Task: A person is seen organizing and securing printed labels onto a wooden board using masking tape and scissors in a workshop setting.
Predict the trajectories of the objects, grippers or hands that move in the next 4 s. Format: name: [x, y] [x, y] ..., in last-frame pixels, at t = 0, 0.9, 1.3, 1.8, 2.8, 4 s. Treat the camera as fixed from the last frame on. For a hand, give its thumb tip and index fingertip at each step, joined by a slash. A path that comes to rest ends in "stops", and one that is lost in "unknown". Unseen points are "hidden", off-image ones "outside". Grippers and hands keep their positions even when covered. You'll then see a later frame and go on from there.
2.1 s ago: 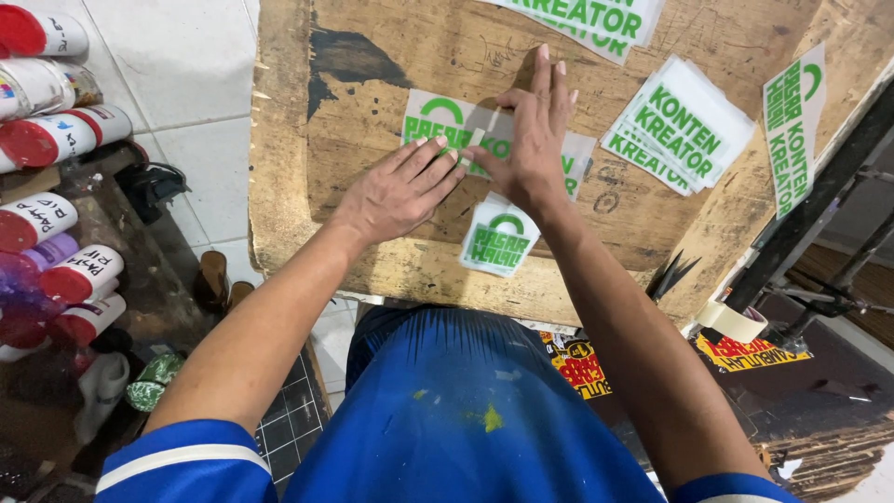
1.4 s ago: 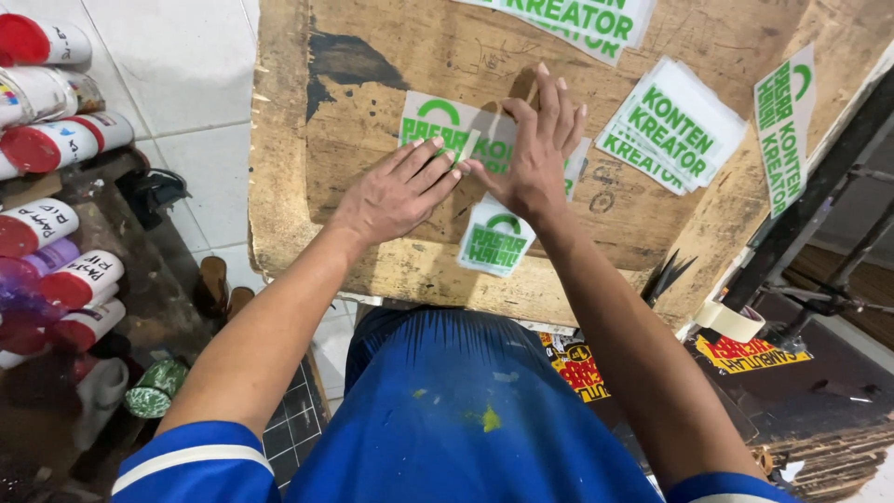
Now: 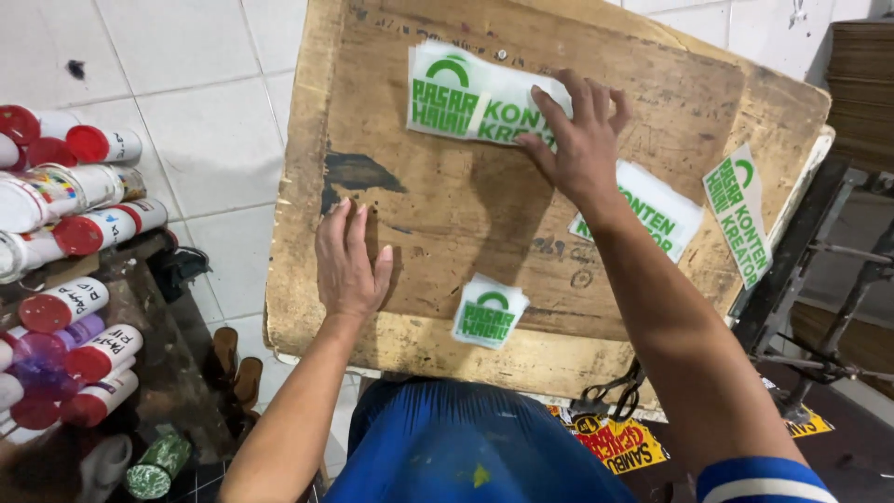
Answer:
long green Pasar Halal Konten Kreator label: [492, 101] [506, 116] stops
green Pasar Halal logo label: [487, 314] [487, 314] [487, 314] [490, 315] [431, 227] [430, 226]
green Konten Kreator text label: [645, 210] [645, 210] [645, 215] [647, 227] [514, 247] [512, 246]
left hand: [387, 244]/[363, 208] [418, 286]/[415, 256] [496, 339]/[495, 306] [484, 327]/[484, 300] [432, 298]/[439, 261] [432, 297]/[441, 259]
right hand: [517, 134]/[534, 90] [671, 246]/[695, 225] [661, 238]/[702, 219] [668, 274]/[674, 259] [491, 306]/[499, 264] [491, 305]/[498, 265]

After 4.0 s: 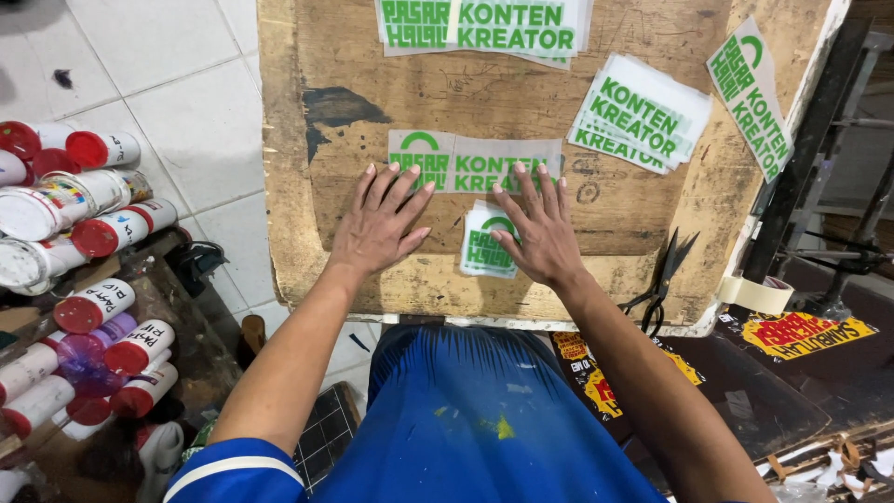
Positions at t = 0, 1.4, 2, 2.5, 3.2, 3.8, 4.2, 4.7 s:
left hand: [429, 227]/[433, 185] [431, 228]/[433, 186] [431, 228]/[433, 186] [431, 228]/[433, 187] [429, 229]/[433, 188] [428, 226]/[431, 188] [451, 211]/[438, 173] [645, 314]/[650, 289]
right hand: [492, 229]/[494, 186] [491, 229]/[495, 185] [490, 231]/[495, 186] [488, 230]/[494, 186] [490, 229]/[494, 187] [490, 222]/[494, 187] [544, 245]/[552, 212] [630, 321]/[656, 315]

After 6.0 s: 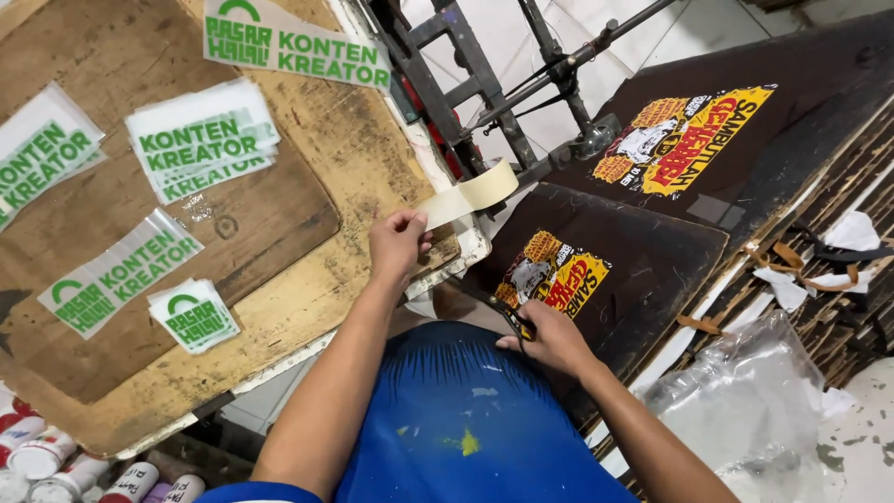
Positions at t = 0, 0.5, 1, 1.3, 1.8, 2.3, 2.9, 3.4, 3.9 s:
black scissors: [500, 310] [527, 296] [514, 138] [496, 150] [525, 167] [461, 312] [420, 273] stops
left hand: [420, 217]/[422, 217] [408, 234]/[405, 236] [402, 234]/[400, 234] [396, 239]/[394, 237] [381, 237]/[378, 236] [386, 243]/[385, 242] [392, 247]/[386, 238] stops
right hand: [502, 343]/[523, 323] [507, 319]/[525, 306] [476, 192]/[514, 177] [463, 197]/[505, 173] [485, 201]/[526, 188] [468, 356]/[481, 352] [421, 296]/[431, 316] stops

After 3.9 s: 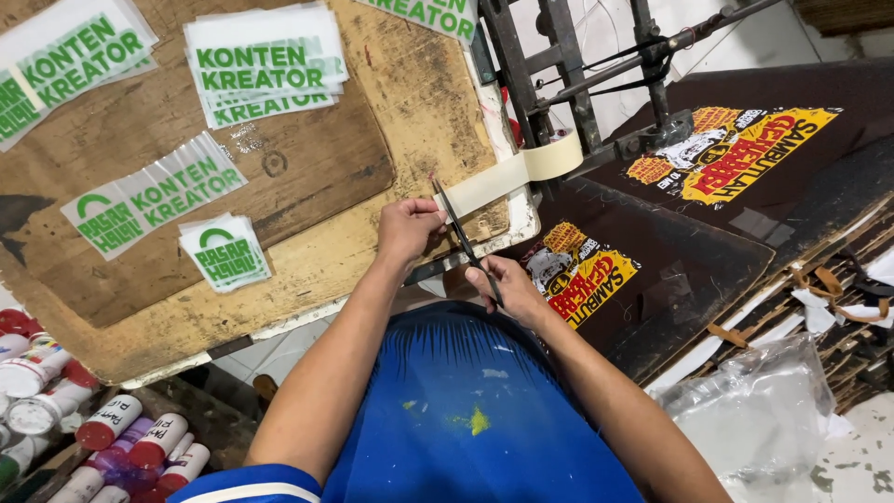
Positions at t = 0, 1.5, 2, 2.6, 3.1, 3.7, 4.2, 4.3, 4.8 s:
green Pasar Halal logo label: [103, 221] [103, 221] [103, 221] [90, 221] [107, 218] [111, 218] [114, 217] [115, 217] [122, 215]
black scissors: [462, 240] [347, 194] stops
small masking tape strip: [440, 205] [140, 298] [160, 249] [128, 225] [123, 229] [113, 214] [69, 214] [69, 218] [69, 222]
left hand: [445, 217]/[438, 207] [127, 309]/[148, 292] [95, 283]/[108, 267] [100, 266]/[77, 243] [127, 266]/[96, 238] [127, 266]/[104, 240] [134, 269]/[100, 239] [134, 270]/[106, 243] [137, 270]/[122, 258]
right hand: [465, 269]/[480, 287] [160, 292]/[149, 277] [166, 244]/[160, 239] [132, 212]/[131, 208] [127, 218]/[126, 217] [117, 203]/[117, 197] [63, 197]/[82, 201] [65, 200]/[82, 206] [65, 204]/[80, 212]

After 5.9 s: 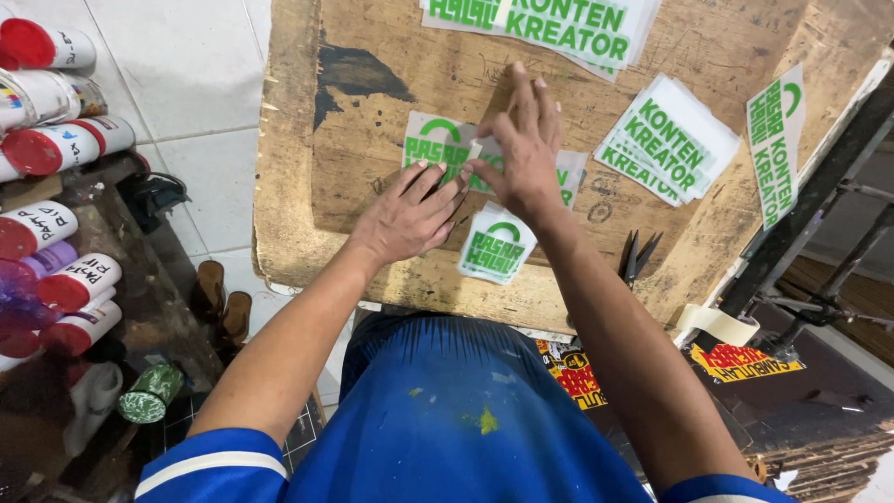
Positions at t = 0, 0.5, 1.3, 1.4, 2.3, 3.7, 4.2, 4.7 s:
green Pasar Halal logo label: [437, 145] [438, 145] [435, 145] [435, 144] outside outside stops
green Konten Kreator text label: [528, 172] [519, 167] [523, 170] [523, 169] outside [573, 18] stops
green Pasar Halal logo label: [497, 246] [497, 246] [497, 246] [497, 246] [497, 246] [501, 248] [443, 156] [433, 154]
green Konten Kreator text label: [670, 137] [670, 137] [670, 137] [670, 137] [670, 137] [666, 156] [530, 184] [532, 173]
small masking tape strip: [471, 158] [471, 159] [471, 159] [471, 159] outside outside stops
left hand: [449, 227]/[450, 203] [454, 223]/[465, 184] [462, 218]/[470, 177] [462, 220]/[468, 177] [390, 183]/[349, 137] [495, 262]/[494, 247] [430, 166]/[421, 142] [436, 222]/[444, 178]
right hand: [471, 167]/[479, 140] [504, 117]/[525, 103] [528, 198]/[554, 147] [528, 197]/[555, 147] [573, 37]/outside [695, 200]/[708, 182] [570, 201]/[589, 173] [507, 236]/[523, 190]

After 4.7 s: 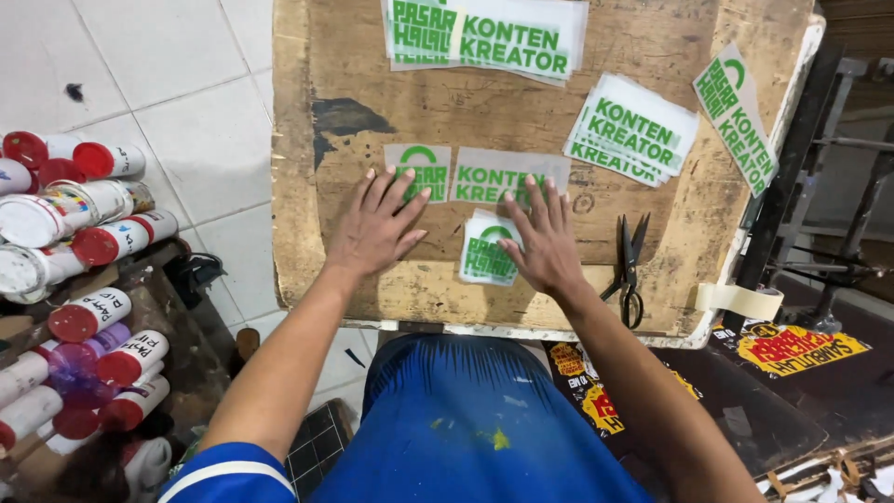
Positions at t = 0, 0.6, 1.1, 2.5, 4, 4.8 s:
green Pasar Halal logo label: [418, 173] [417, 170] [418, 170] [417, 169] [436, 179] [436, 179]
black scissors: [627, 272] [627, 272] [627, 272] [627, 272] [619, 265] [690, 397]
left hand: [429, 230]/[428, 189] [426, 232]/[429, 187] [425, 232]/[429, 188] [425, 232]/[429, 188] [680, 320]/[682, 306] [709, 312]/[697, 298]
right hand: [498, 235]/[505, 193] [494, 237]/[503, 193] [495, 236]/[502, 193] [494, 236]/[503, 193] [623, 312]/[638, 300] [695, 435]/[712, 424]

